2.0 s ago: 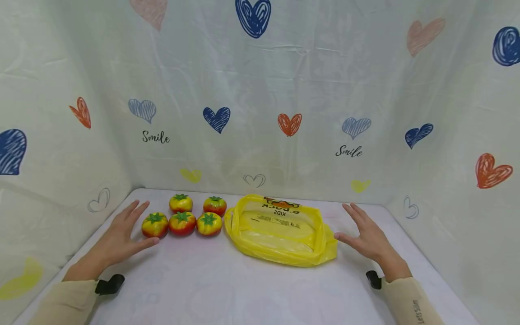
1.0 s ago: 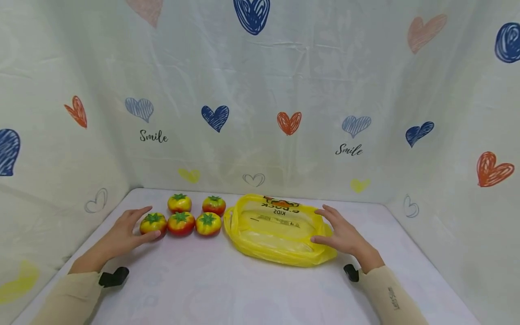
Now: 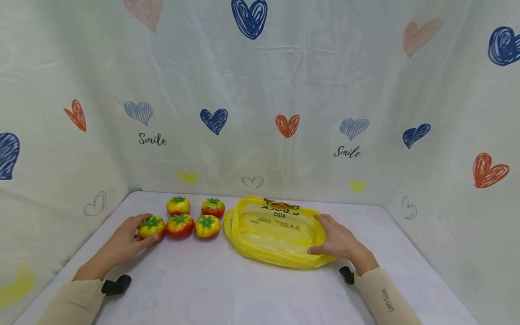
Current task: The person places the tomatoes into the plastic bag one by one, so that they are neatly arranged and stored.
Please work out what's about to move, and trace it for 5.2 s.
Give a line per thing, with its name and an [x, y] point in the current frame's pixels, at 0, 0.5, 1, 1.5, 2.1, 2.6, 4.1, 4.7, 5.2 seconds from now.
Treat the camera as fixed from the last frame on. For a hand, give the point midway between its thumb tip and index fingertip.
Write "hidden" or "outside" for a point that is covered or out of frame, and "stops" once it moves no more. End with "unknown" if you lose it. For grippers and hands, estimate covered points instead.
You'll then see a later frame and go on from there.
yellow-red tomato: [152, 228] [152, 228] [151, 229] [150, 230] [149, 229] [149, 229] [149, 218] [173, 213] [202, 215]
left hand: [149, 230] [148, 230] [147, 230] [145, 230] [150, 230] [149, 231] [147, 219] [174, 213] [203, 216]

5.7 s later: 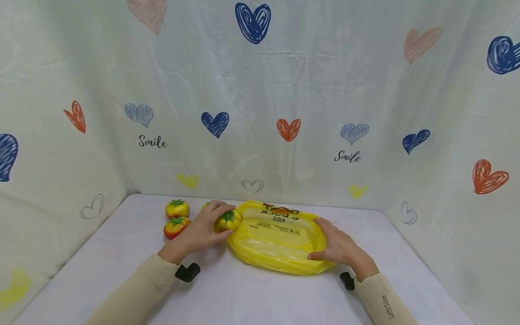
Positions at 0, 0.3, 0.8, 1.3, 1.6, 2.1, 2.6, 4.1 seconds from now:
yellow-red tomato: [229, 219] [240, 219] [254, 220] [266, 220] [272, 219] [281, 219] [289, 221] [300, 231]
left hand: [230, 223] [242, 223] [256, 223] [267, 224] [274, 223] [283, 223] [290, 225] [301, 233]

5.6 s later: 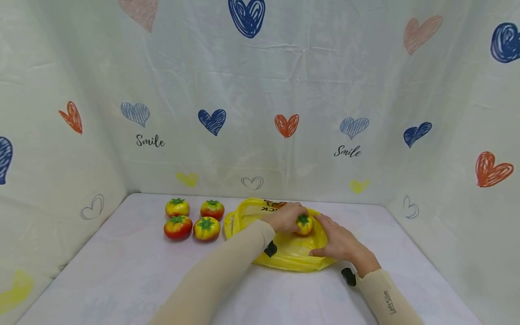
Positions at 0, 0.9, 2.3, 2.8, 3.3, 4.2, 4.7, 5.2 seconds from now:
left hand: [304, 226] [292, 226] [253, 239] [237, 239] [219, 234] [191, 228] [181, 225] [174, 225]

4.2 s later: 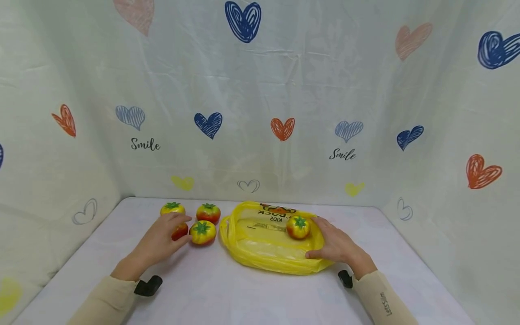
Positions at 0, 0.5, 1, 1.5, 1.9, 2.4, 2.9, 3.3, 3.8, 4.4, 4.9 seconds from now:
left hand: [186, 232] [177, 229] [169, 229] [167, 230] [169, 233] stops

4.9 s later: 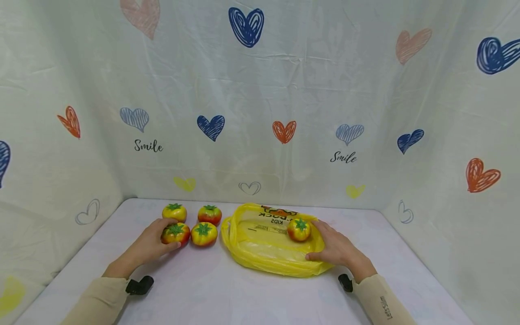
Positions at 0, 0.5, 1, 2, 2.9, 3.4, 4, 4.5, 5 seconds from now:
red-yellow tomato: [175, 236] [176, 234] [175, 232] [181, 225] [193, 227] [209, 220] [230, 223] [246, 223] [258, 220]
left hand: [173, 236] [173, 236] [173, 234] [178, 226] [192, 229] [208, 223] [229, 224] [246, 225] [260, 223]

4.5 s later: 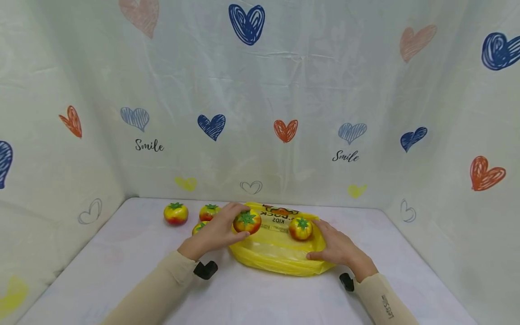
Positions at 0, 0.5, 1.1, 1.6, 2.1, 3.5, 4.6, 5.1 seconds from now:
red-yellow tomato: [247, 222] [260, 220] [270, 217] [273, 220] [277, 222] stops
left hand: [247, 224] [261, 222] [270, 221] [274, 221] [278, 224] stops

